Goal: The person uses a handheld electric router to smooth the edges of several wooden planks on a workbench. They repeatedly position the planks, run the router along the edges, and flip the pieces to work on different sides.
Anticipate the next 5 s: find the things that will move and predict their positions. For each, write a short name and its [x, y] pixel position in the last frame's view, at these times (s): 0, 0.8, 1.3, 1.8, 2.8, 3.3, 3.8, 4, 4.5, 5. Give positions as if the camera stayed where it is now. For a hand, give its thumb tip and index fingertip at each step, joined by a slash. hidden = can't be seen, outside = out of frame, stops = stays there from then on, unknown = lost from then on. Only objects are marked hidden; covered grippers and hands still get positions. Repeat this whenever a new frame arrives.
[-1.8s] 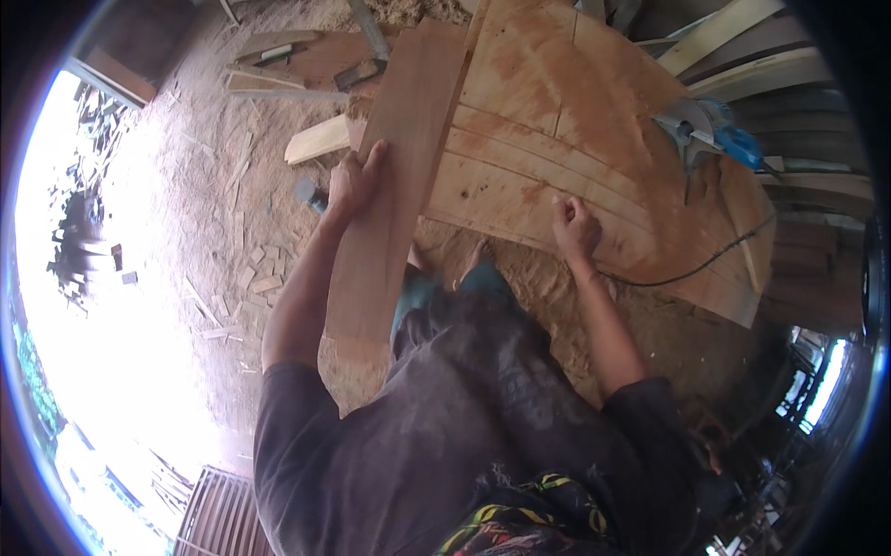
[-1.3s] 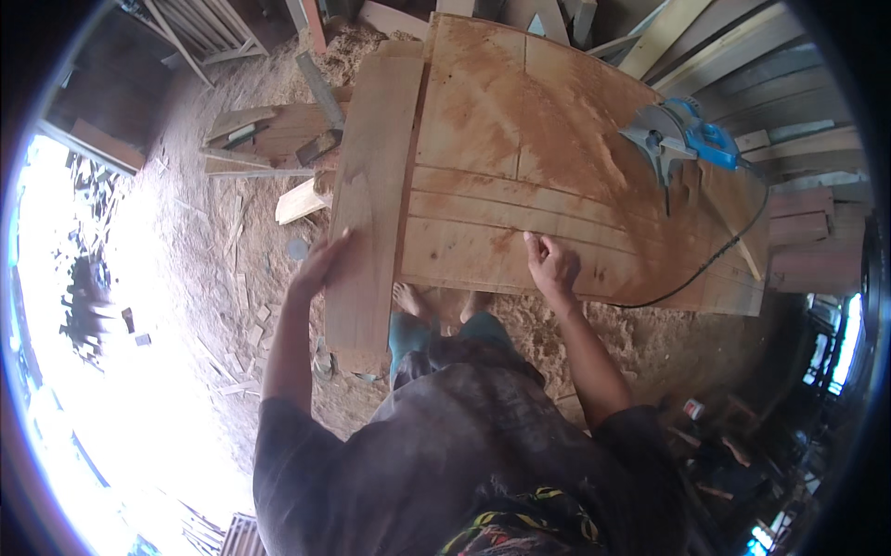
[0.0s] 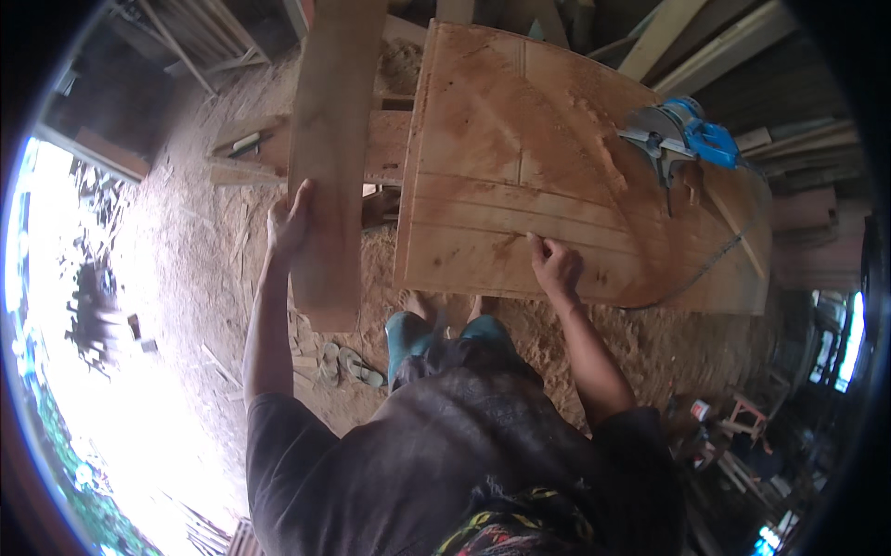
yellowish wooden plank: [735, 220] [735, 220] [735, 220] [735, 220] [735, 220] [735, 220] [735, 220] [735, 220] [735, 220] [716, 207]
bunch of notched wooden planks: [331, 160] [335, 328] [354, 317] [318, 222] [297, 215] [297, 215] hidden hidden hidden hidden
left hand: [310, 180]/[311, 203] [320, 331]/[335, 329] [332, 322]/[357, 309] [297, 228]/[305, 230] [353, 280]/[356, 286] [430, 324]/[429, 320] [499, 316]/[499, 317] [535, 312]/[533, 310] [567, 334]/[562, 331] [708, 300]/[696, 300]
right hand: [532, 233]/[544, 251] [549, 223]/[562, 231] [561, 222]/[574, 231] [564, 235]/[574, 247] [539, 246]/[542, 253] [501, 317]/[505, 313] [626, 363]/[624, 362] [618, 350]/[615, 348] [706, 311]/[705, 309] [744, 205]/[739, 204]

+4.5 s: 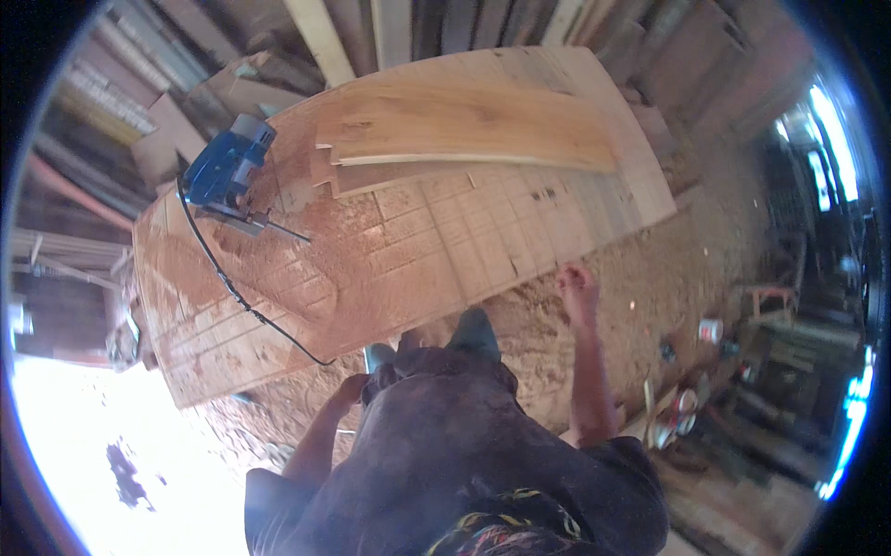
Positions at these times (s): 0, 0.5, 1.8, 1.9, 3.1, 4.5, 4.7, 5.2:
yellowish wooden plank: [471, 128] [460, 138] [511, 167] stops
large grooved wooden panel: [404, 215] [404, 215] [404, 215] [404, 215] [404, 215] [500, 197] [516, 197] [501, 199]
left hand: [375, 385]/[378, 381] [488, 280]/[489, 283] [448, 322]/[441, 328] [458, 316]/[452, 320] [604, 243]/[596, 244] [631, 255]/[623, 253] [638, 251]/[632, 250] [637, 250]/[627, 255]
right hand: [563, 270]/[562, 267] [543, 94]/[547, 97] [634, 173]/[643, 177] [635, 172]/[643, 176] [656, 208]/[654, 209] [550, 60]/[540, 54] [558, 60]/[549, 55] [565, 62]/[556, 52]

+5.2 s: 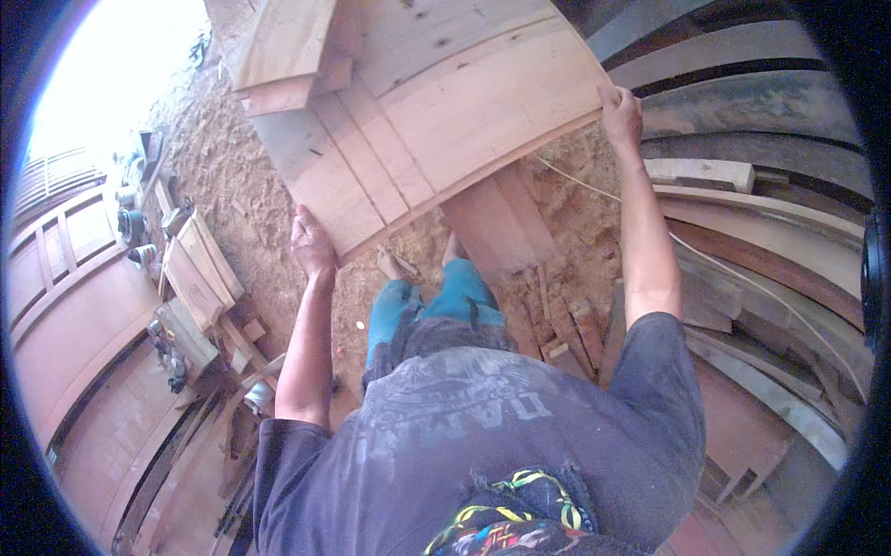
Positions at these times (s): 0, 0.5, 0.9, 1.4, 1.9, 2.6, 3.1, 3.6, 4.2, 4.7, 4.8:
yellowish wooden plank: [285, 42] [285, 42] [285, 42] [286, 3] outside outside stops
large grooved wooden panel: [411, 97] [404, 36] [438, 26] [452, 19] stops
left hand: [302, 208]/[313, 213] [328, 199]/[346, 212] [287, 278]/[295, 283] [264, 296]/[269, 297] [227, 195]/[233, 195] [220, 107]/[224, 110] [197, 99]/[202, 101] [207, 88]/[211, 92] outside unknown
right hand: [596, 89]/[614, 86] [450, 164]/[470, 140] [478, 143]/[501, 132] [341, 32]/outside [299, 59]/[324, 5] outside unknown

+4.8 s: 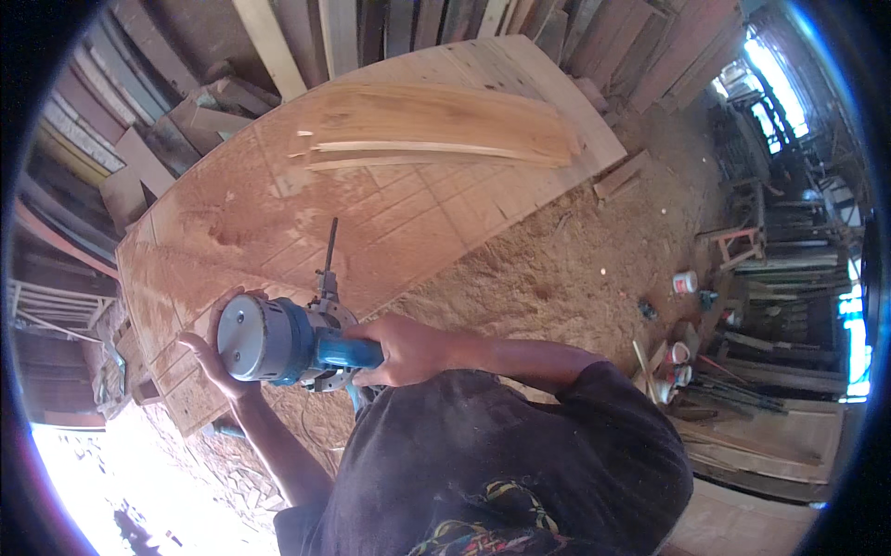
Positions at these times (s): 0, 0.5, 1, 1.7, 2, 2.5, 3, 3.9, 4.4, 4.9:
blue and silver electric router: [285, 343] [528, 247] [627, 199] [604, 112] [580, 98] [569, 100] [571, 103] [566, 99] [553, 95] [527, 92]
yellowish wooden plank: [439, 122] [439, 122] [439, 122] [439, 122] [449, 153] [485, 140] [480, 145] [484, 144] [480, 142] [451, 139]
left hand: [178, 337]/[236, 289] [508, 164]/[515, 168] [775, 219]/[802, 197] [442, 116]/[407, 123] [440, 159]/[404, 188] [475, 143]/[442, 171] [448, 137]/[411, 161] [444, 134]/[408, 165] [438, 136]/[404, 166] [432, 141]/[397, 178]
right hand: [359, 384]/[342, 349] [541, 320]/[533, 292] [629, 246]/[632, 240] [624, 147]/[621, 138] [614, 128]/[608, 122] [609, 121]/[605, 115] [611, 128]/[610, 122] [607, 127]/[604, 120] [595, 123]/[592, 116] [573, 117]/[570, 111]

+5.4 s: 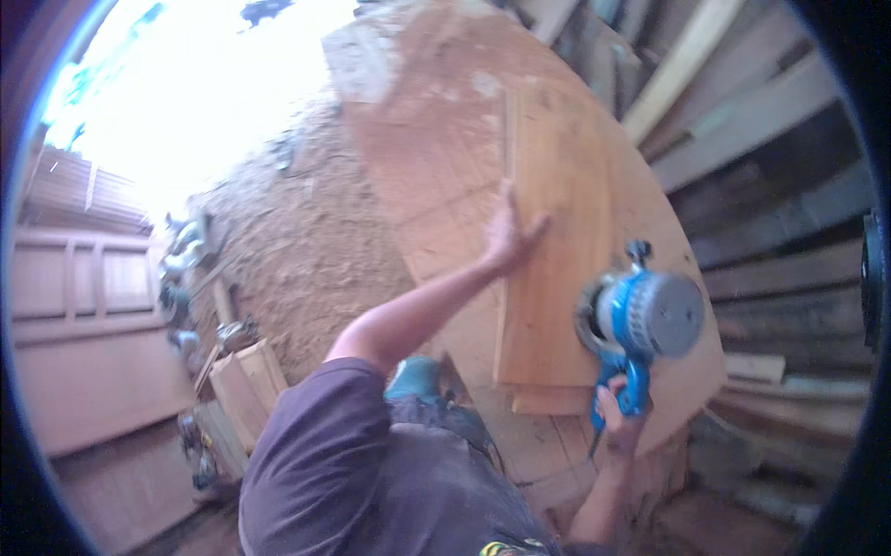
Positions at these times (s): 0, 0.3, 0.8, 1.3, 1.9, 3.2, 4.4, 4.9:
blue and silver electric router: [636, 320] [635, 290] [635, 257] [641, 264] [612, 292] [635, 246] [624, 161] [618, 134]
yellowish wooden plank: [557, 236] [553, 243] [546, 241] [544, 245] [542, 294] [542, 236] [543, 220] [545, 215]
left hand: [543, 216]/[499, 181] [538, 220]/[496, 184] [540, 225]/[494, 187] [533, 168]/[492, 130] [520, 480]/[530, 461] [529, 182]/[496, 147] [530, 195]/[501, 150] [530, 199]/[501, 152]
right hand: [602, 388]/[611, 386] [603, 365]/[610, 362] [608, 333]/[616, 327] [609, 336]/[617, 332] [606, 322]/[613, 318] [607, 324]/[616, 315] [609, 229]/[616, 223] [607, 198]/[614, 192]

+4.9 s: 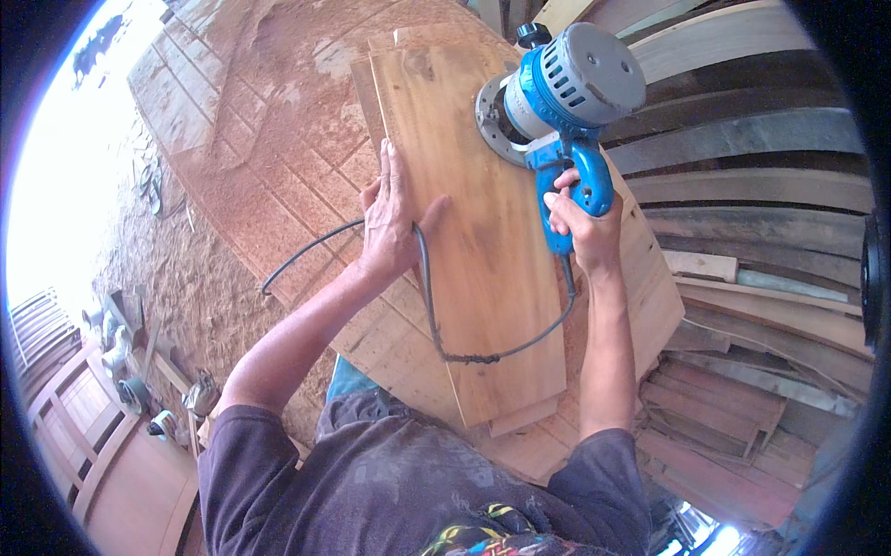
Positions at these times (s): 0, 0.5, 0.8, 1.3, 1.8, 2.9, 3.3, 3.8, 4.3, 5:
blue and silver electric router: [557, 100] [547, 67] [537, 53] [529, 35] [521, 16] [605, 460] [608, 419] stops
yellowish wooden plank: [466, 222] [467, 221] [467, 220] [470, 218] [468, 217] [471, 246] [494, 213] [509, 195] [499, 182] [471, 205]
right hand: [550, 195]/[559, 186] [542, 158]/[550, 149] [536, 138]/[543, 130] [528, 109]/[535, 100] [523, 73]/[527, 63] [566, 490]/[580, 483] [571, 456]/[584, 447] [570, 460]/[583, 449] [574, 460]/[585, 450] [579, 459]/[586, 448]

